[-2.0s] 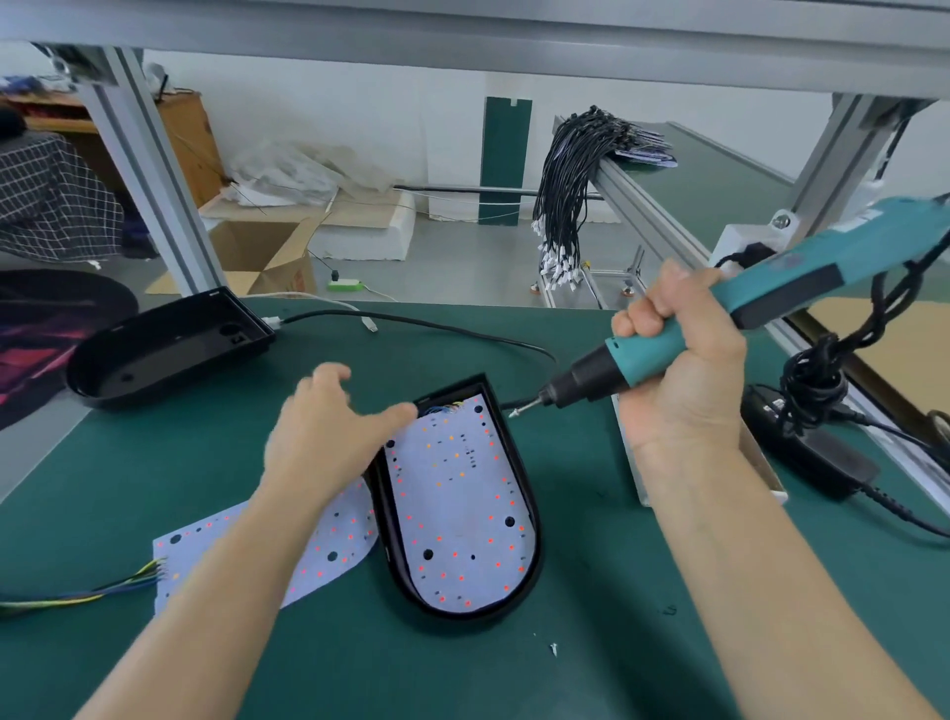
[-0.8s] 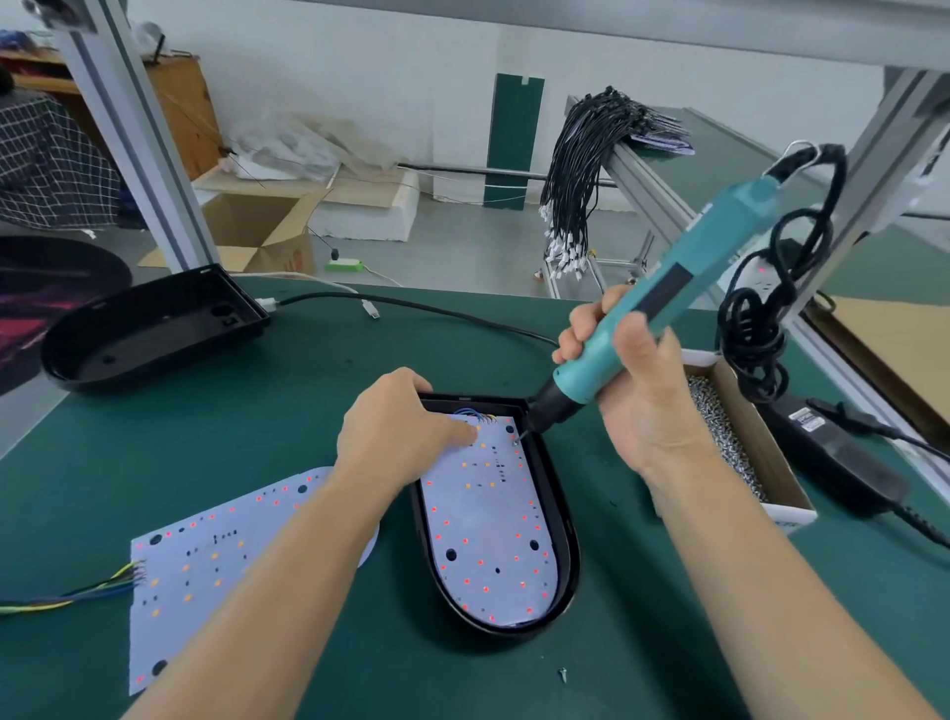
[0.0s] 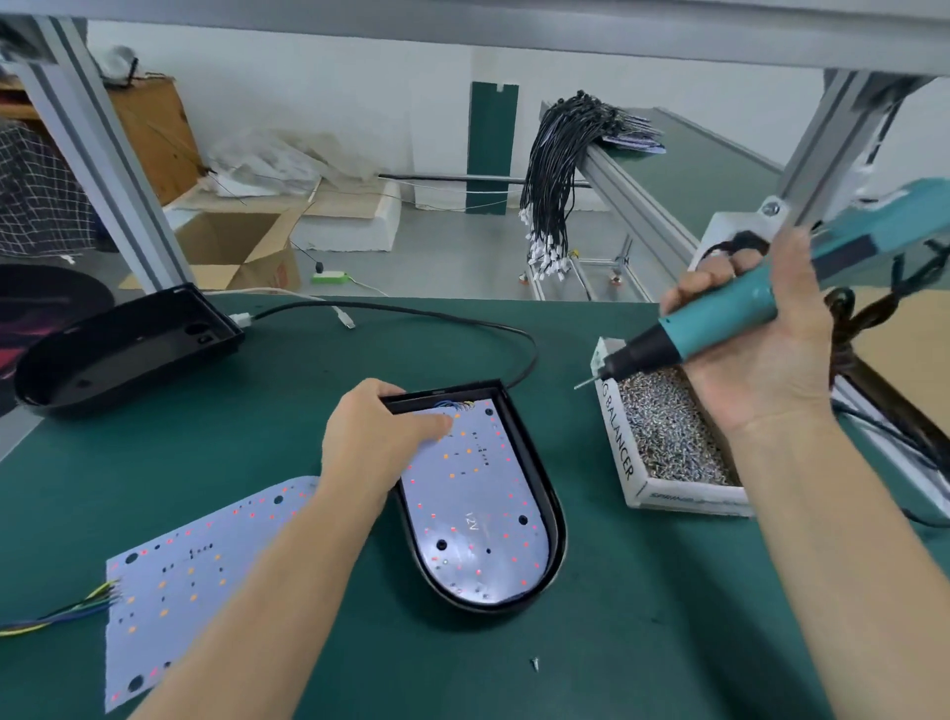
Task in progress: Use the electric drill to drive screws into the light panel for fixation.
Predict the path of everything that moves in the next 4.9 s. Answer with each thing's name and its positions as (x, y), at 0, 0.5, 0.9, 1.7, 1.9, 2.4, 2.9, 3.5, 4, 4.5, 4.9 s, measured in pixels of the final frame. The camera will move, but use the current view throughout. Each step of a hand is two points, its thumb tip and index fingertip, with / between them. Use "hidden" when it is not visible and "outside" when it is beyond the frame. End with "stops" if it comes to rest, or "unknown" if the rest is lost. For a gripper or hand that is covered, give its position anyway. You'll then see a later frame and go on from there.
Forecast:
teal electric screwdriver: (779, 285) (919, 315) (932, 328) outside (939, 313) (848, 317) (744, 300) (739, 305) (735, 315) stops
black casing with fitted light panel: (475, 497) (497, 515) stops
left hand: (455, 424)/(416, 404) (667, 436)/(666, 444) (654, 431)/(665, 448) (664, 420)/(683, 410) (663, 408)/(670, 397) (542, 411)/(561, 392) (504, 411)/(513, 400) (504, 413)/(513, 398) (497, 402)/(499, 385) (501, 406)/(507, 390) (501, 406)/(510, 393)
right hand: (809, 230)/(751, 262) outside/(923, 274) (944, 249)/(922, 287) outside outside/(933, 267) (859, 243)/(830, 276) (703, 230)/(733, 272) (693, 237)/(730, 271) (684, 251)/(727, 281) stops

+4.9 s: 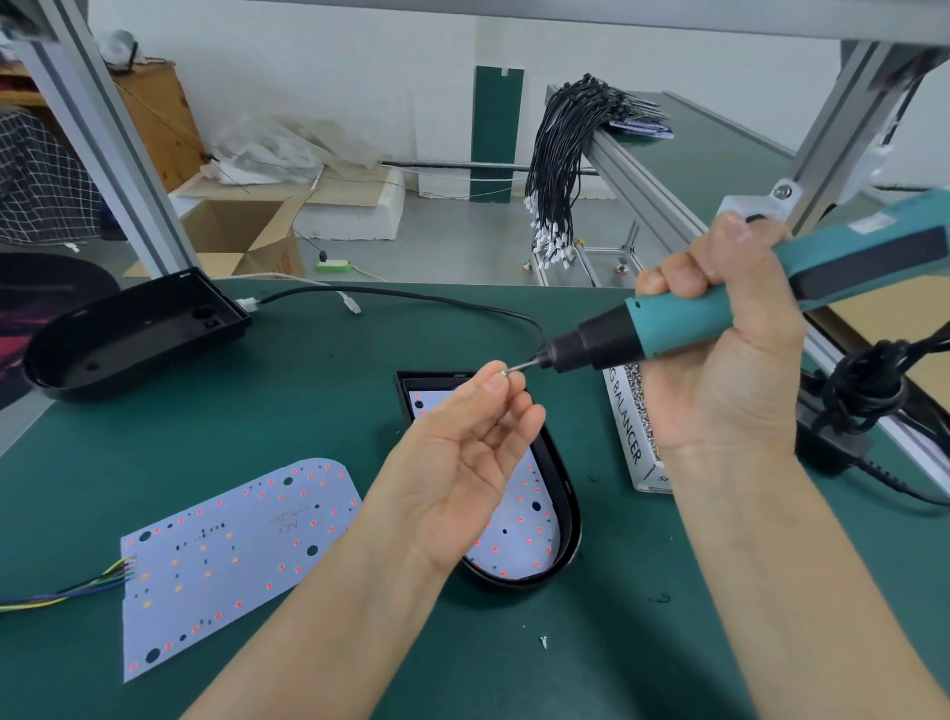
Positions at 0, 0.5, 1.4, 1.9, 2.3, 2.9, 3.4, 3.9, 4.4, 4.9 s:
teal electric screwdriver: (754, 292) (756, 294) (761, 311) (748, 361) (709, 411) (708, 399) (709, 378) (901, 318) outside outside
black casing with fitted light panel: (512, 496) (512, 496) (512, 496) (512, 496) (482, 483) (481, 482) (487, 478) (511, 477) stops
small silver screw: (506, 371) (510, 371) (512, 364) (526, 458) (506, 530) stops
left hand: (511, 388)/(520, 374) (515, 389)/(519, 371) (520, 384)/(518, 357) (468, 430)/(382, 381) (475, 499)/(436, 435) (476, 500)/(447, 434) (477, 497)/(456, 433) (519, 393)/(510, 335) (666, 414)/(680, 436) (672, 408)/(678, 429)
right hand: (703, 226)/(746, 266) (705, 226)/(754, 269) (707, 248)/(748, 286) (669, 321)/(721, 357) (618, 394)/(666, 409) (605, 396)/(653, 400) (619, 455)/(629, 402) outside outside outside

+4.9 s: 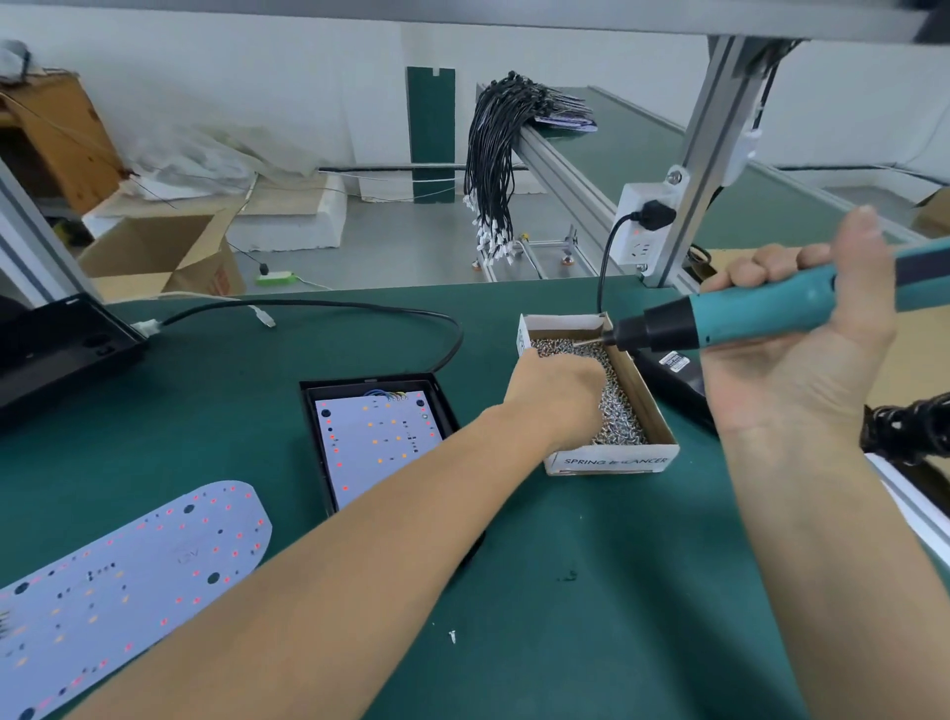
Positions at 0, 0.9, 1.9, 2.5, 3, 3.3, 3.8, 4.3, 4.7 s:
teal electric screwdriver: (802, 301) (631, 306) (598, 310) (596, 313) (539, 304) (479, 310) (473, 303) (437, 280) (443, 284)
black casing with fitted light panel: (386, 450) (386, 450) (386, 450) (386, 450) (386, 450) (355, 480) stops
small silver screw: hidden (419, 402) (417, 406) (396, 388) (355, 404) (325, 423) (329, 424) (314, 424) (305, 428)
left hand: (578, 392)/(582, 411) (414, 418)/(410, 386) (409, 415)/(400, 395) (395, 391)/(383, 370) (334, 419)/(273, 389) (362, 458)/(353, 447) (363, 460)/(355, 444) stops
right hand: (842, 216)/(816, 267) (587, 229)/(633, 268) (555, 261)/(602, 280) (539, 267)/(583, 292) (469, 274)/(515, 293) (415, 293)/(457, 308) (406, 290)/(448, 306) (392, 287)/(417, 292) (397, 342)/(412, 307)

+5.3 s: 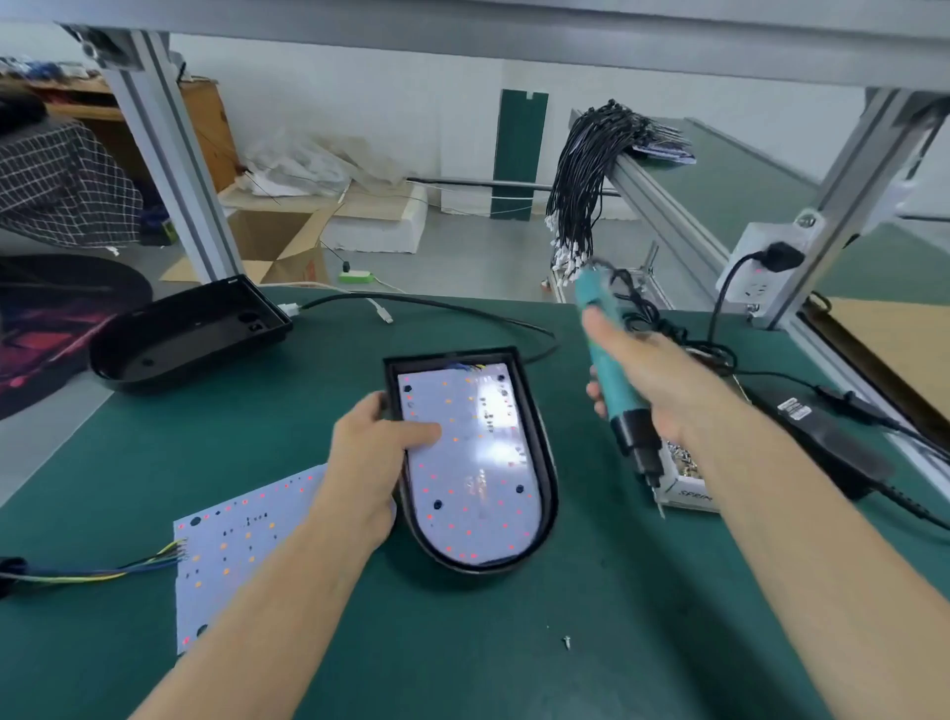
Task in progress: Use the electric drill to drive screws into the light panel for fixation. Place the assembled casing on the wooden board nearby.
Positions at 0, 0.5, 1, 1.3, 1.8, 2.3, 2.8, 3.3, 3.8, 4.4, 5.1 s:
teal electric screwdriver: (616, 371) (593, 424) stops
black casing with fitted light panel: (471, 460) (520, 426) (739, 561) (783, 452) (692, 417) (713, 372) (938, 370) outside outside outside outside
left hand: (435, 437)/(432, 408) (475, 384)/(476, 359) (504, 300)/(536, 346) (511, 289)/(534, 324) (556, 330)/(579, 300) (605, 436)/(595, 311) (797, 446)/(798, 366) outside outside outside (714, 427)/(697, 360)
right hand: (570, 319)/(590, 351) (597, 336)/(540, 368) (692, 485)/(620, 454) (728, 419)/(697, 396) (697, 392)/(681, 388) (704, 309)/(691, 345) (946, 283)/(943, 258) outside outside outside (788, 384)/(809, 358)

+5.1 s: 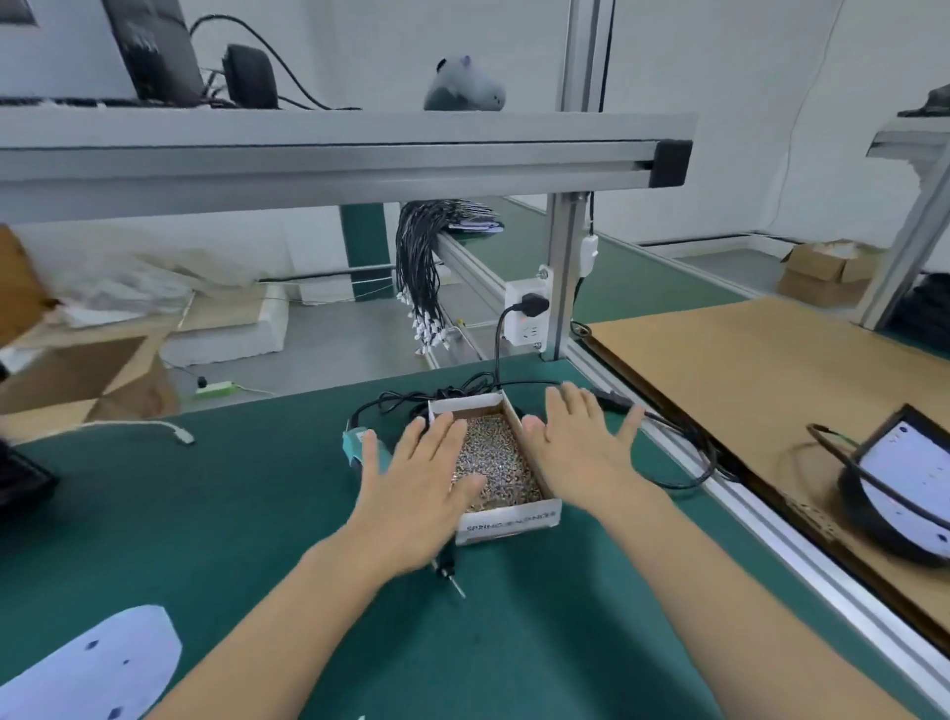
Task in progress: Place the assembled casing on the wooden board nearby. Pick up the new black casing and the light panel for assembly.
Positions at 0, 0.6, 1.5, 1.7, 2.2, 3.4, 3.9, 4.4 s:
empty black casing: (18, 482) outside (200, 591) (243, 584) (191, 635) (191, 635) (281, 575) (75, 473)
white light panel with cable: (97, 671) (97, 671) (97, 671) outside outside (310, 587) (282, 615) (161, 645)
left hand: (475, 463)/(459, 409) outside (10, 665)/(29, 569) outside outside (262, 495)/(248, 519) (245, 512)/(298, 469) outside
right hand: (531, 410)/(550, 382) (258, 525)/(280, 470) (273, 515)/(244, 480) (318, 523)/(293, 481) (73, 574)/(141, 464) (251, 303)/(221, 364) (472, 199)/(428, 249) (279, 322)/(254, 289)

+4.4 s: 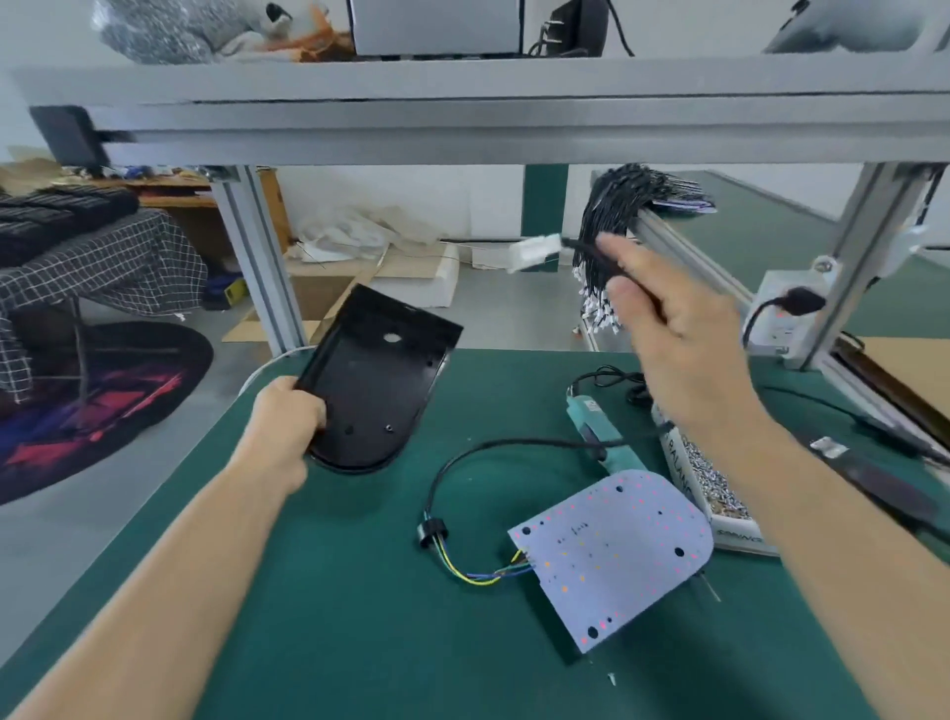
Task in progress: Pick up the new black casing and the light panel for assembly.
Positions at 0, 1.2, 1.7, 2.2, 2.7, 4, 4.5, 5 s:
empty black casing: (378, 379) (470, 350) (476, 369) (439, 363) (366, 319) (370, 395) (363, 393) (427, 393)
white light panel with cable: (612, 554) (612, 554) (612, 554) (612, 554) (612, 554) (578, 512) (543, 448) (528, 494)
left hand: (318, 426)/(327, 402) (458, 441)/(444, 363) (470, 388)/(456, 298) (406, 330)/(412, 316) (327, 304)/(330, 271) (342, 379)/(335, 348) (323, 393)/(313, 374) (401, 355)/(396, 319)
right hand: (610, 279)/(593, 243) (543, 287)/(518, 298) (532, 293)/(511, 305) (469, 376)/(468, 363) (458, 389)/(449, 400) (557, 283)/(525, 286) (483, 300)/(501, 321) (413, 337)/(407, 325)

